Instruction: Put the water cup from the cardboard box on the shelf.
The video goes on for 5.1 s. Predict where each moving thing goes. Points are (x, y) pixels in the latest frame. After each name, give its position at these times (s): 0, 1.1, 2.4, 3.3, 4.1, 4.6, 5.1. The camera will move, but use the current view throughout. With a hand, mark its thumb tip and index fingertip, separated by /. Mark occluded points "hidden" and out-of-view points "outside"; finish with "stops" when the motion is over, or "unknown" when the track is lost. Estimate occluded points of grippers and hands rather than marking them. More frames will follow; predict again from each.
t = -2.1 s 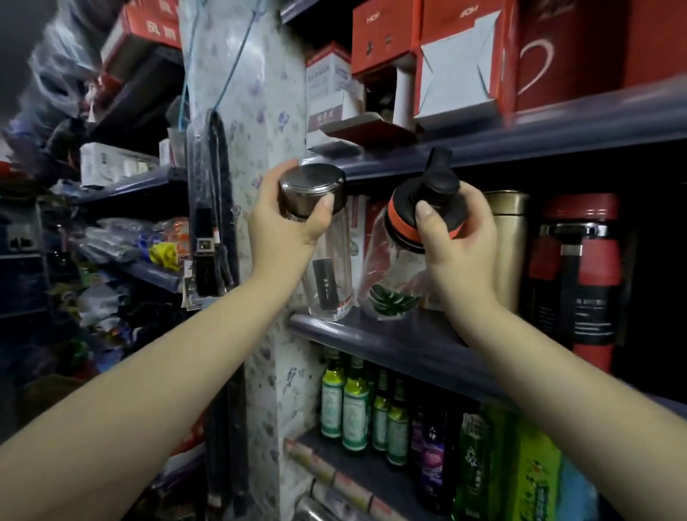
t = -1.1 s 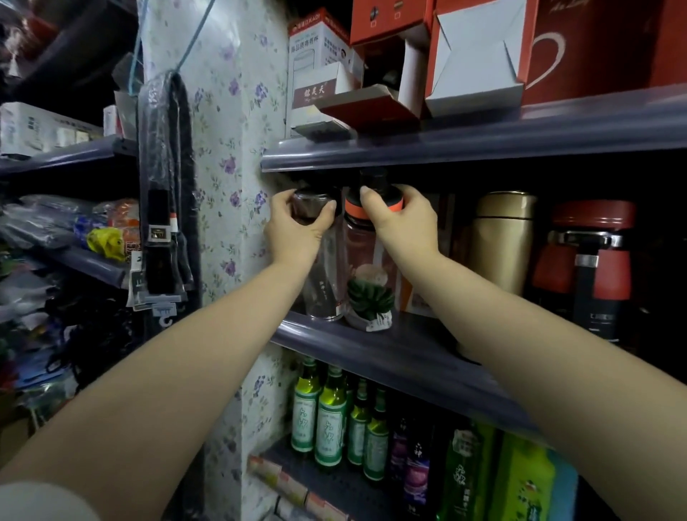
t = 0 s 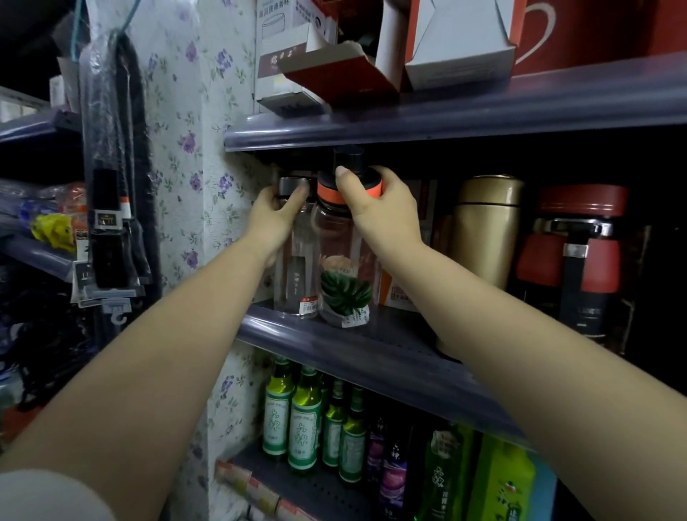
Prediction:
gold thermos: (482, 258) (482, 258) (482, 258) (475, 267) (463, 268) (451, 264) (446, 266)
red and black bottle with strap: (569, 274) (569, 274) (569, 274) (568, 284) (561, 286) (546, 281) (547, 284)
left hand: (310, 178)/(295, 188) (298, 186)/(278, 186) (308, 260)/(288, 261) (505, 290)/(436, 248) (507, 300)/(427, 267) (488, 291)/(419, 271) (463, 287)/(418, 278)
right hand: (340, 168)/(351, 168) (346, 163)/(390, 184) (324, 278)/(395, 255) (518, 312)/(625, 257) (526, 317)/(580, 289) (517, 313)/(564, 303) (515, 315)/(560, 304)

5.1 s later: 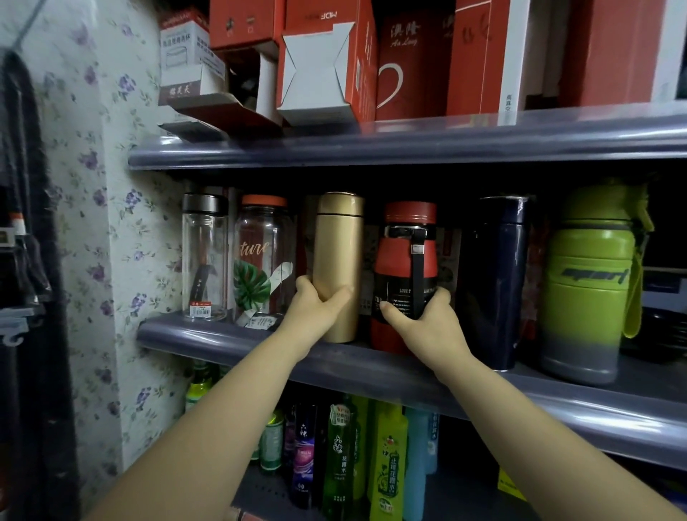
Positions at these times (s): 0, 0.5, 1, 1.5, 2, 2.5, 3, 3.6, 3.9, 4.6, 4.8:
left hand: (348, 283)/(318, 279) (370, 279)/(317, 272) (357, 272)/(316, 270) (356, 277)/(322, 269) (324, 257)/(325, 262) (339, 257)/(332, 263) (368, 285)/(307, 263) (339, 291)/(326, 279) (326, 290)/(328, 286) (320, 287)/(328, 280) (325, 290)/(327, 286)

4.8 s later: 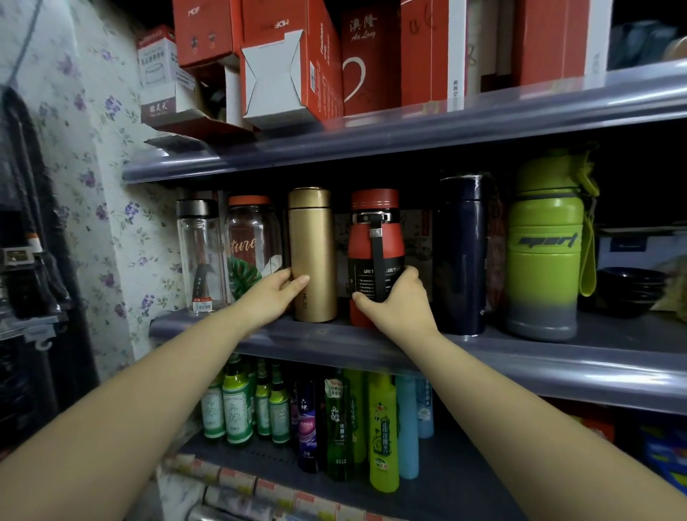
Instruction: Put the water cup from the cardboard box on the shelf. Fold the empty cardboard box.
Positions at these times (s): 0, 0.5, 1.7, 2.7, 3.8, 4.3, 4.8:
navy blue thermos: (462, 255) (462, 255) (456, 255) (466, 253) (437, 274) hidden hidden
lime green sport bottle: (546, 247) (546, 247) (546, 248) (566, 246) (484, 325) hidden hidden
left hand: (309, 277)/(312, 274) (328, 271)/(320, 252) (471, 297)/(446, 275) (477, 295)/(432, 267) (230, 468)/(229, 425) outside outside
right hand: (355, 293)/(394, 276) (359, 280)/(409, 240) (516, 287)/(552, 262) (533, 291)/(572, 271) (319, 436)/(324, 392) outside outside

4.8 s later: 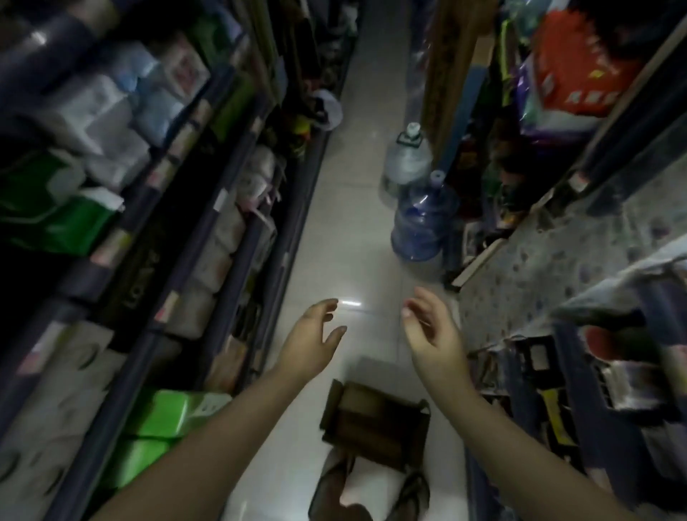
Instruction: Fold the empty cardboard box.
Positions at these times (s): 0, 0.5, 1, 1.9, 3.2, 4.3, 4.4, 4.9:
brown cardboard box: (376, 424) (376, 424) (376, 424) (379, 392) (379, 389) (376, 403) (377, 400) (381, 396)
left hand: (343, 326)/(336, 299) (346, 381)/(338, 365) (339, 402)/(328, 384) (353, 409)/(346, 400) (355, 389)/(348, 378) (353, 425)/(357, 404) (360, 415)/(361, 396) (367, 412)/(378, 384)
right hand: (402, 313)/(409, 287) (402, 384)/(409, 366) (402, 413)/(415, 405) (400, 421)/(408, 414) (410, 410)/(418, 411) (388, 410)/(391, 402) (384, 408)/(388, 399) (384, 405)/(388, 396)

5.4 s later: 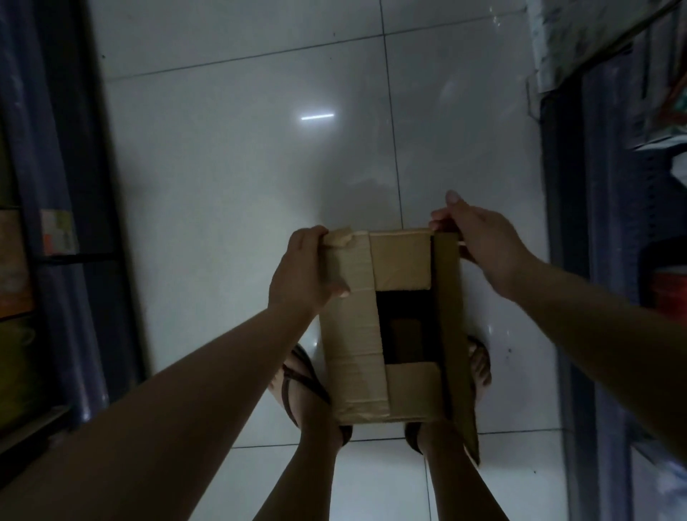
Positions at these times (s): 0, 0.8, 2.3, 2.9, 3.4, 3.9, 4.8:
brown cardboard box: (395, 328) (386, 332) (442, 249) hidden hidden hidden hidden
left hand: (351, 294)/(329, 233) (368, 275)/(358, 241) (151, 182)/(140, 183) unknown
right hand: (445, 194)/(429, 218) (384, 263)/(410, 230) outside unknown

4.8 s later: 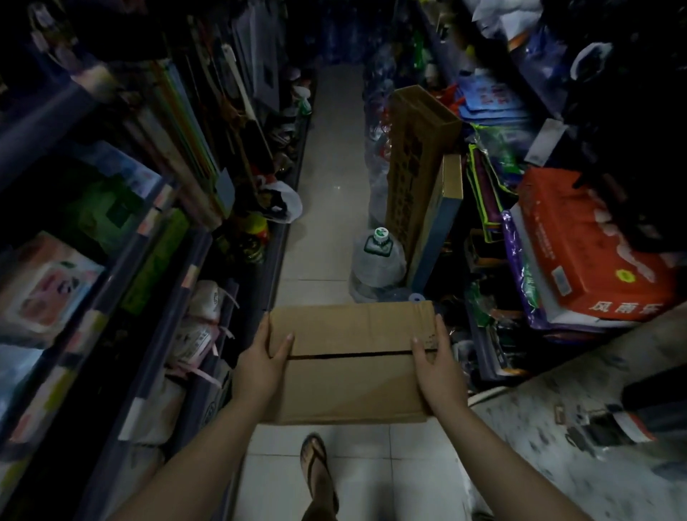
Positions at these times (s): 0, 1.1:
brown cardboard box: (351, 361) (322, 357)
left hand: (290, 333)/(264, 310) (291, 346)/(281, 345)
right hand: (417, 337)/(439, 315) (353, 346)/(368, 337)

